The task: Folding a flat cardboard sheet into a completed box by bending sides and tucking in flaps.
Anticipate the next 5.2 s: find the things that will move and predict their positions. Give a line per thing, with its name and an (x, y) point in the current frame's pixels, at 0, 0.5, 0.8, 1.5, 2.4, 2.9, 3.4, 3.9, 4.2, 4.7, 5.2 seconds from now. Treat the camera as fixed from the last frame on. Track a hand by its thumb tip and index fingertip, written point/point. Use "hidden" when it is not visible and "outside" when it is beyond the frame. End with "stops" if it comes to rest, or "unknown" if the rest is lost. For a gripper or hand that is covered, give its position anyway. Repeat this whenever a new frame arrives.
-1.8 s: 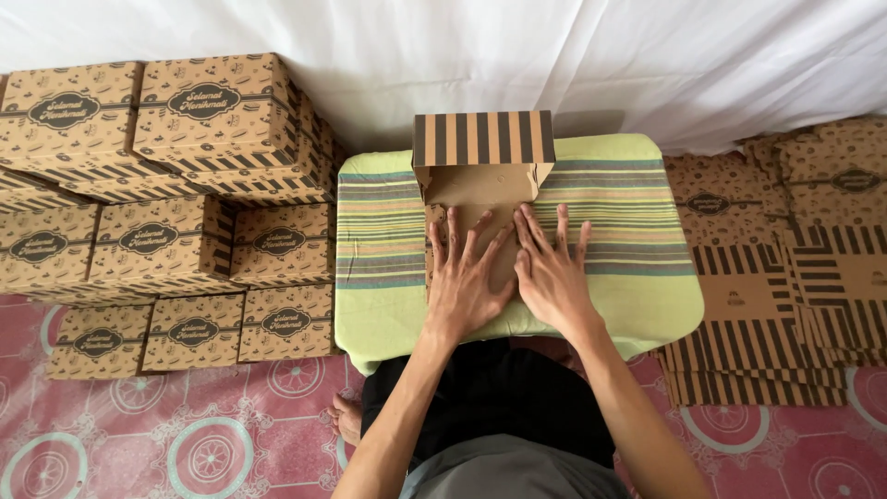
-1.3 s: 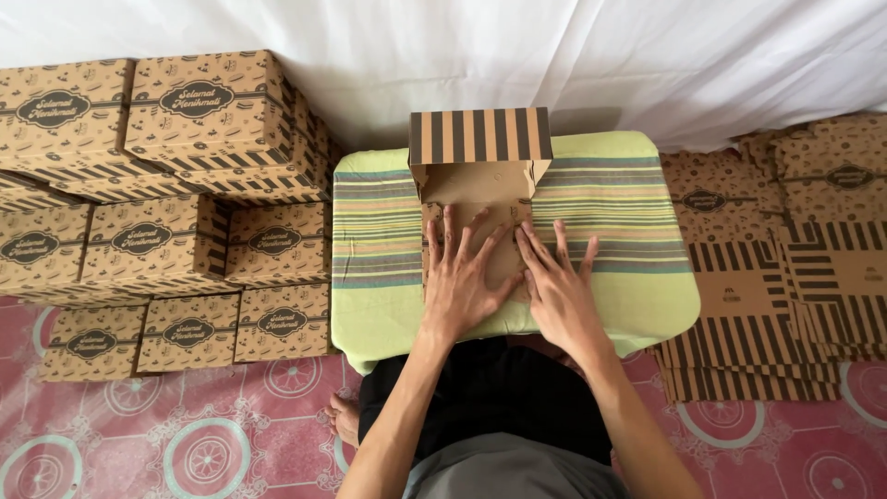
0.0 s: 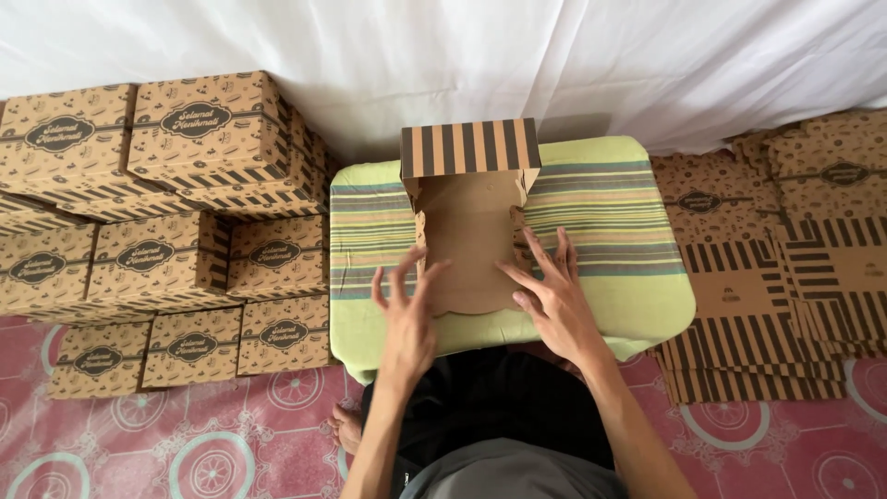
left hand: (420, 300)/(452, 265) (439, 305)/(434, 279) (424, 280)/(426, 267) (420, 269)/(418, 267) (413, 277)/(411, 260) (423, 278)/(413, 257) (424, 277)/(413, 255) (423, 280)/(412, 252) stops
right hand: (516, 292)/(494, 265) (513, 296)/(512, 262) (529, 271)/(519, 265) (467, 287)/(463, 274) (439, 285)/(427, 274) (427, 289)/(426, 276) stops

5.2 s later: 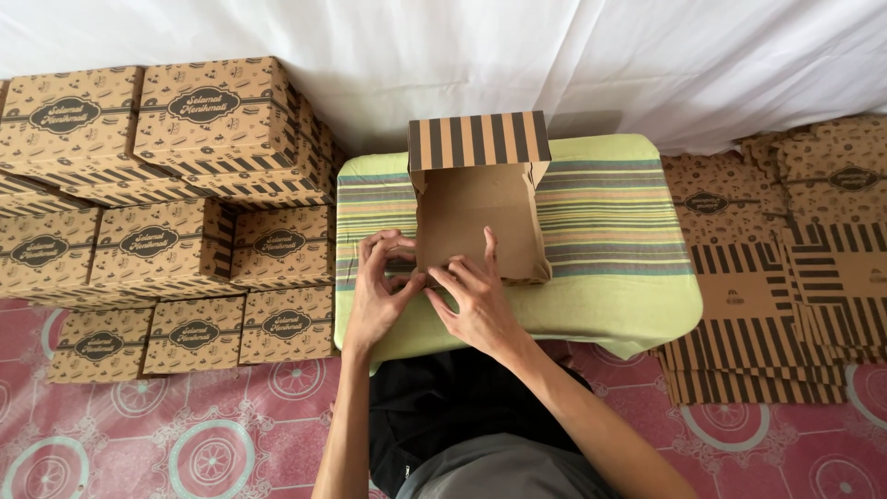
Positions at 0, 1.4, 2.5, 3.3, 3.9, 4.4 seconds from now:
left hand: (428, 275)/(415, 243) (428, 273)/(417, 241) (432, 279)/(431, 271) (428, 286)/(433, 284) (428, 285)/(428, 292) (529, 300)/(513, 285)
right hand: (426, 285)/(429, 271) (428, 285)/(428, 270) (438, 280)/(433, 285) (440, 272)/(434, 275) (548, 265)/(570, 240) (551, 268)/(549, 255)

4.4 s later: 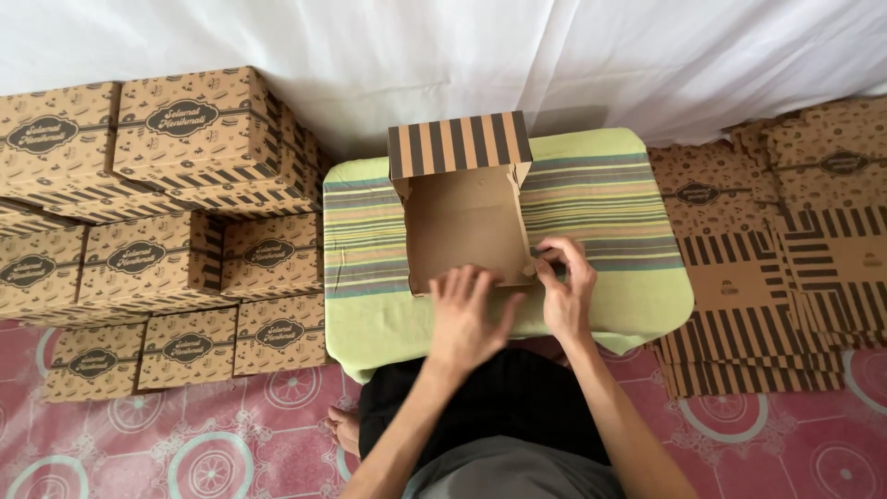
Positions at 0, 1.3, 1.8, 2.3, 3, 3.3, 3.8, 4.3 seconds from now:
printed brown cardboard box: (463, 205) (455, 202) (453, 198) stops
left hand: (518, 297)/(500, 283) (526, 279)/(518, 271) (520, 275)/(515, 274) (515, 274)/(514, 273) stops
right hand: (539, 264)/(536, 251) (523, 278)/(514, 262) (523, 275)/(515, 260) (520, 275)/(515, 261) (516, 274)/(513, 258) stops

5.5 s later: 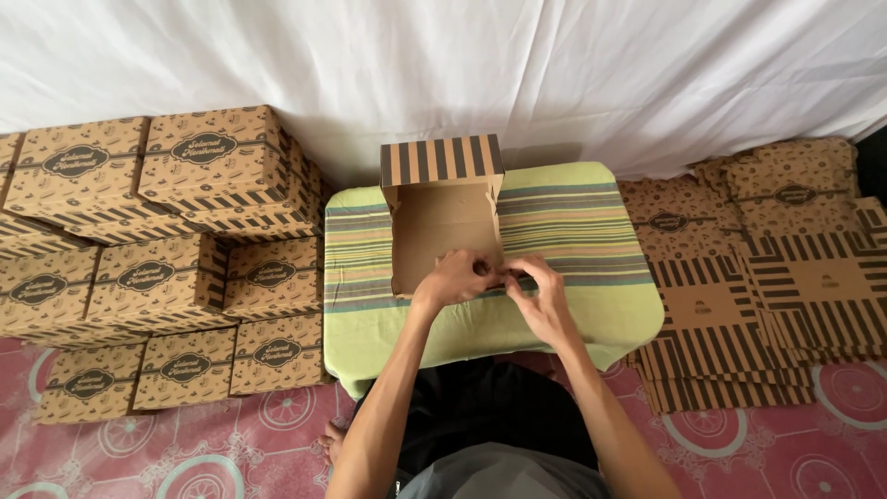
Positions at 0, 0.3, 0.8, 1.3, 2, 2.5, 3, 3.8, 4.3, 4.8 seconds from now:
printed brown cardboard box: (443, 216) (445, 215) (449, 216) (481, 205) (486, 198) (483, 194) (465, 199) (454, 230) (458, 230) (465, 230)
left hand: (497, 277)/(487, 280) (494, 277)/(487, 278) (414, 295)/(395, 245) (471, 268)/(448, 242) (379, 244)/(378, 232) (419, 250)/(383, 207) (425, 255)/(379, 202) (426, 256)/(382, 220) (426, 261)/(388, 224) (425, 261)/(396, 223)
right hand: (507, 278)/(498, 271) (510, 276)/(502, 282) (526, 271)/(521, 272) (518, 275)/(533, 258) (568, 230)/(588, 197) (556, 131)/(547, 114) (517, 202)/(493, 136) (522, 234)/(503, 188) (528, 271)/(502, 229) (520, 264)/(510, 229)

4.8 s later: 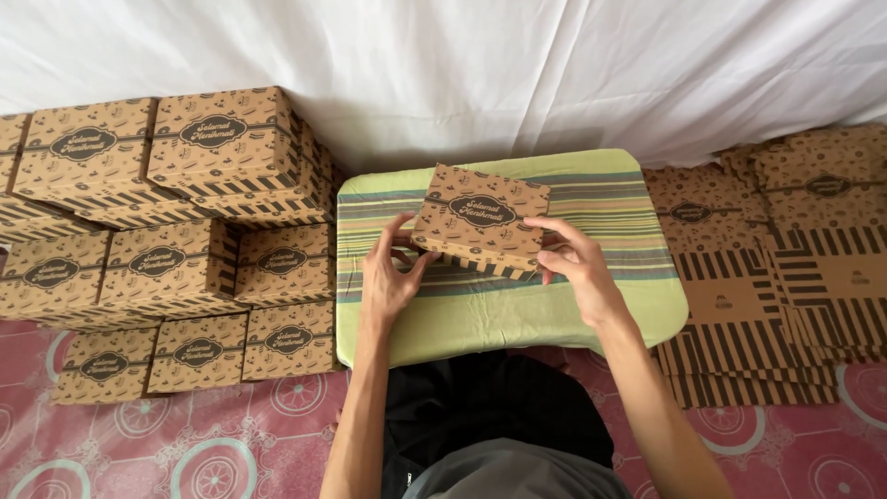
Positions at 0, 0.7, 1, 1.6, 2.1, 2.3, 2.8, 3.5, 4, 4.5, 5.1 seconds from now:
left hand: (439, 252)/(411, 213) (442, 254)/(426, 215) (443, 254)/(427, 215) (442, 255)/(428, 217) (443, 257)/(430, 218) (442, 257)/(429, 219) (429, 257)/(427, 221) (419, 265)/(427, 222) (408, 260)/(426, 227) (425, 242)/(433, 231) (508, 210)/(484, 169)
right hand: (537, 257)/(528, 220) (543, 257)/(540, 215) (544, 256)/(542, 215) (551, 258)/(564, 217) (554, 259)/(564, 217) (552, 259)/(562, 219) (549, 256)/(552, 219) (543, 258)/(546, 220) (525, 231)/(539, 190) (521, 231)/(542, 176) (530, 226)/(545, 182)

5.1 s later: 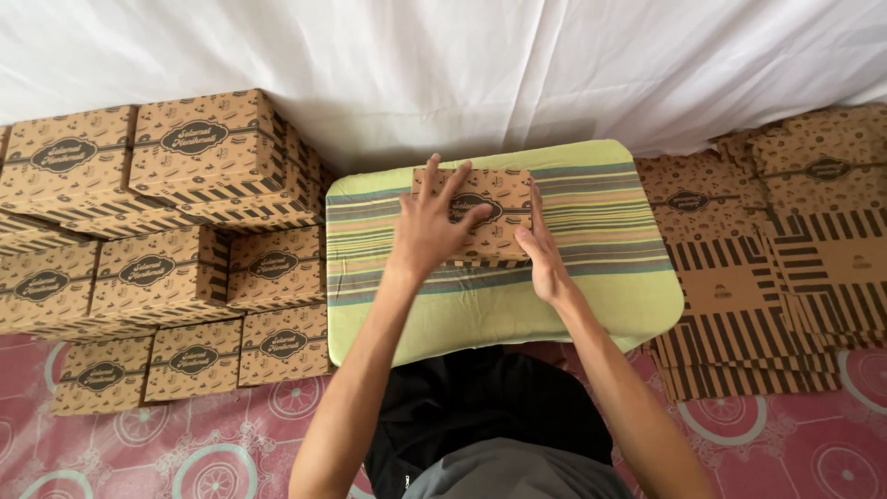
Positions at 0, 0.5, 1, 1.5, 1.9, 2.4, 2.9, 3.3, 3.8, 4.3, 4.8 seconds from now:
printed brown cardboard box: (471, 216) (467, 216) (464, 217) (462, 219) (462, 220) (475, 217) (434, 217) (271, 249) (221, 270) (246, 259) (246, 259)
left hand: (492, 207)/(467, 166) (424, 205)/(412, 161) (434, 215)/(408, 172) (438, 269)/(410, 204) (431, 278)/(410, 224) (458, 266)/(410, 223) (443, 253)/(352, 251) (278, 283)/(206, 303) (221, 285)/(162, 313) (242, 286)/(198, 316) (308, 273)/(247, 269)
right hand: (514, 222)/(528, 176) (505, 227)/(521, 182) (490, 248)/(518, 196) (479, 259)/(512, 196) (489, 256)/(515, 197) (493, 263)/(520, 189) (481, 274)/(515, 200) (475, 274)/(463, 242) (440, 304)/(420, 273) (437, 304)/(412, 279) (437, 306)/(418, 274)

